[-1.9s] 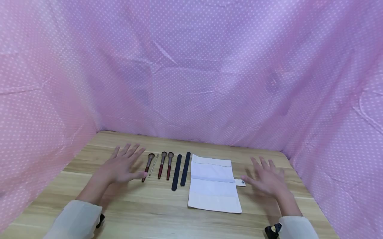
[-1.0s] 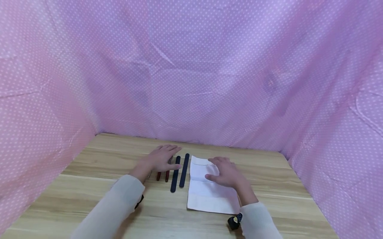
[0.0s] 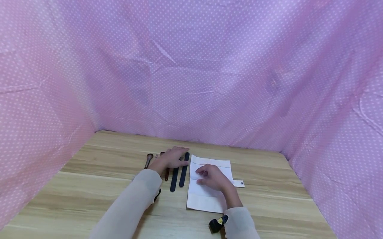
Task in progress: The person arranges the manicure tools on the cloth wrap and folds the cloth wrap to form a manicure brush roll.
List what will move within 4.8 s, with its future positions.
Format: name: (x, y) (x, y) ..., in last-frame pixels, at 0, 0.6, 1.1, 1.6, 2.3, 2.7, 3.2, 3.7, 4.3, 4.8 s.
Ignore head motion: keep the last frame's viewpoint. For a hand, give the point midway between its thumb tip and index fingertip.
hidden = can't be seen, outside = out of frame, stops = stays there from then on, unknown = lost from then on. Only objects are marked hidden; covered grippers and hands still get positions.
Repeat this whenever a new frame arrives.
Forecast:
black nail file: (184, 170) (183, 170) (184, 170) (184, 167) (189, 155) (194, 149) (196, 156) (195, 160) (196, 165) (195, 168)
left hand: (187, 156) (187, 158) (188, 159) (187, 154) (189, 137) (192, 133) (195, 140) (194, 144) (195, 150) (194, 153)

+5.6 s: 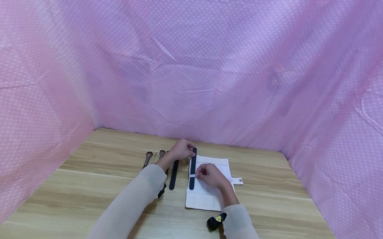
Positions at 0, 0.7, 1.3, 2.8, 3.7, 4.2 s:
left hand: (194, 153) (192, 158) (190, 163) (180, 157) (177, 161) (179, 151)
right hand: (195, 178) (194, 175) (197, 173) (204, 179) stops

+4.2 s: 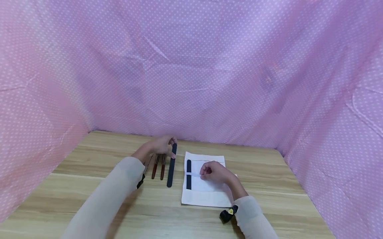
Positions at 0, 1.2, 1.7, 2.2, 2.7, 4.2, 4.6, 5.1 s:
black nail file: (172, 165) (195, 150) (195, 155) (196, 162) (196, 172) (198, 177) stops
left hand: (174, 150) (192, 133) (192, 139) (195, 147) (195, 156) (197, 165) (197, 165) (185, 153)

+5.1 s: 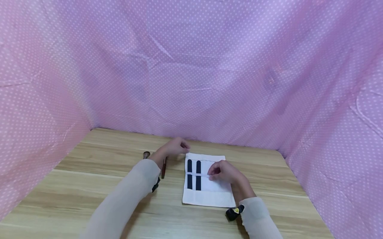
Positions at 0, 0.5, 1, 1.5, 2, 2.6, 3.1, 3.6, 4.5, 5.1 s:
red-handled brush: (165, 165) (165, 165) (165, 163) (170, 165) (171, 165) (174, 157) (187, 150) (201, 152) (206, 161) (207, 168)
left hand: (187, 151) (168, 150) (164, 161) (172, 164) (176, 165) (178, 157) (188, 147) (200, 148) (206, 154) (206, 160)

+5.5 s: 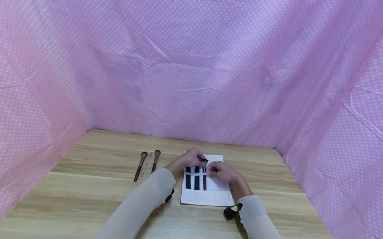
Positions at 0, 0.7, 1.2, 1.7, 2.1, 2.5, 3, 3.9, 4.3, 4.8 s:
red-handled brush: (155, 163) (155, 163) (155, 163) (155, 163) (155, 163) (155, 163) (153, 162) (163, 165) (164, 165) (168, 160)
left hand: (204, 165) (204, 168) (204, 168) (204, 168) (195, 159) (172, 153) (157, 160) (168, 166) (171, 167) (175, 162)

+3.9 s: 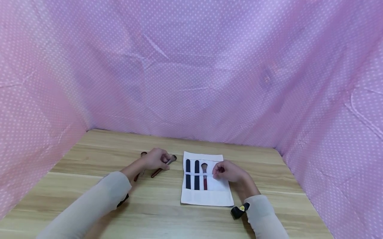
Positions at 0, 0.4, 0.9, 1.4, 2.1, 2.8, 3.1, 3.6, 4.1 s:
red-handled brush: (164, 166) (165, 167) (170, 162) (187, 155) (205, 153) (210, 160) (211, 163) (211, 164) (211, 167)
left hand: (168, 166) (171, 167) (175, 162) (190, 152) (203, 146) (210, 151) (210, 154) (211, 155) (210, 159)

